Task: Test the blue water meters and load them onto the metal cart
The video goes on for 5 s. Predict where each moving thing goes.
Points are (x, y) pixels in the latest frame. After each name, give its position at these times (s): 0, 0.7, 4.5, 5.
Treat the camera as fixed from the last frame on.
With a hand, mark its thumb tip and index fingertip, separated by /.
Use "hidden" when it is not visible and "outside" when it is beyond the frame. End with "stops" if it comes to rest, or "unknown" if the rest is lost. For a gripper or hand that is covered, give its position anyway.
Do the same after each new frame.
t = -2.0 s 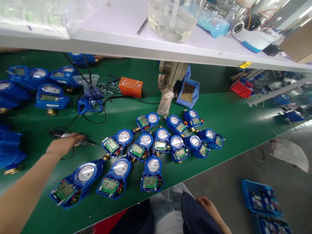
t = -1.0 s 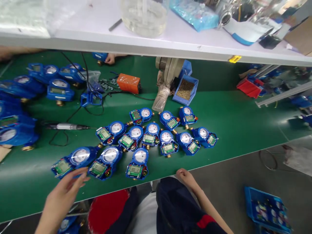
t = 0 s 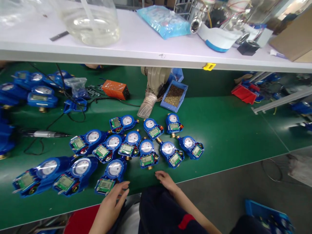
left hand: (127, 191)/(129, 184) (137, 197)/(140, 189) (114, 149)/(112, 133) (115, 144)/(113, 131)
right hand: (156, 175)/(155, 173) (155, 178)/(154, 177) (162, 171)/(163, 179) (162, 170)/(163, 179)

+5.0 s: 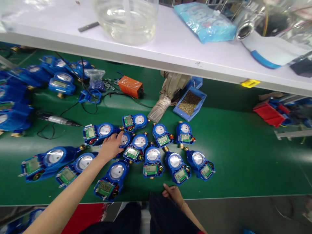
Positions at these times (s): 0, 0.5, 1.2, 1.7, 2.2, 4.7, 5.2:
blue water meter: (201, 164) (201, 164) (201, 164) (201, 164) (201, 164) outside (138, 210)
left hand: (122, 146)/(123, 132) (121, 182)/(112, 167) (120, 178)/(110, 164) (122, 178)/(111, 165) (133, 180)/(127, 166) (133, 216)/(132, 219) (99, 231)/(100, 217)
right hand: (164, 183)/(164, 194) (164, 183)/(165, 194) (163, 184)/(165, 195) (164, 184)/(165, 196) (165, 184)/(164, 195) (203, 223)/(197, 218) (140, 208)/(137, 205)

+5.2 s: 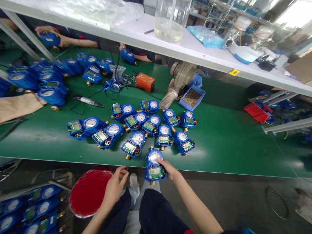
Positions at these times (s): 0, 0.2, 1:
blue water meter: (155, 166) (149, 159) (148, 153)
left hand: (129, 173)/(127, 167) (130, 165)/(118, 153) (137, 154)/(123, 142)
right hand: (159, 159)/(155, 161) (153, 154)/(150, 155) (154, 149)/(151, 149)

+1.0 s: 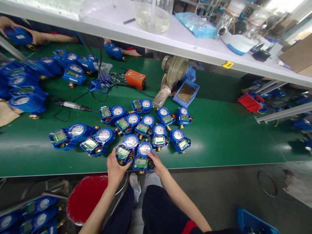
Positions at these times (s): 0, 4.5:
blue water meter: (143, 157) (137, 161)
left hand: (131, 159)/(115, 148) (99, 165)/(90, 174)
right hand: (149, 152)/(146, 152) (177, 156)/(175, 166)

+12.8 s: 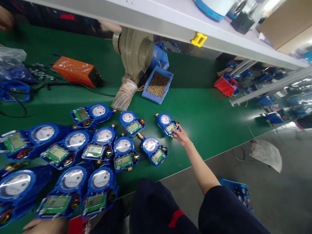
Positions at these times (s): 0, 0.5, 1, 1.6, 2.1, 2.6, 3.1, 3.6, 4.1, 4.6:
blue water meter: (168, 124) (186, 142) (190, 140) stops
right hand: (173, 129)/(175, 125) (193, 147)/(192, 140) (200, 142)/(191, 131) (200, 131)/(198, 128) (196, 145)/(193, 136) (196, 145)/(192, 135) (196, 144)/(193, 134) (195, 146)/(190, 137) (196, 146)/(190, 138) (197, 147)/(191, 140)

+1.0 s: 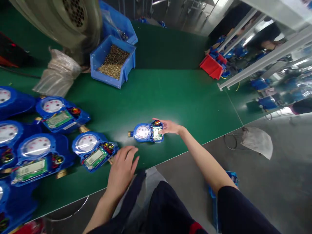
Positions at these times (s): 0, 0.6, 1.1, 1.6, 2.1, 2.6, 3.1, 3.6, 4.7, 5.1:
left hand: (139, 154)/(139, 147) (157, 139)/(145, 129) (152, 140)/(148, 130) (152, 141)/(148, 130) (154, 140)/(145, 129) (153, 140)/(144, 130) (154, 141)/(143, 130) (154, 140)/(143, 131) (158, 139)/(143, 133) (158, 139)/(143, 134)
right hand: (160, 133)/(153, 119) (165, 119)/(163, 115) (158, 138)/(155, 126) (158, 137)/(154, 125) (159, 136)/(155, 123) (158, 139)/(151, 127) (158, 139)/(150, 129) (158, 140)/(152, 131) (166, 153)/(158, 143) (167, 156)/(159, 142)

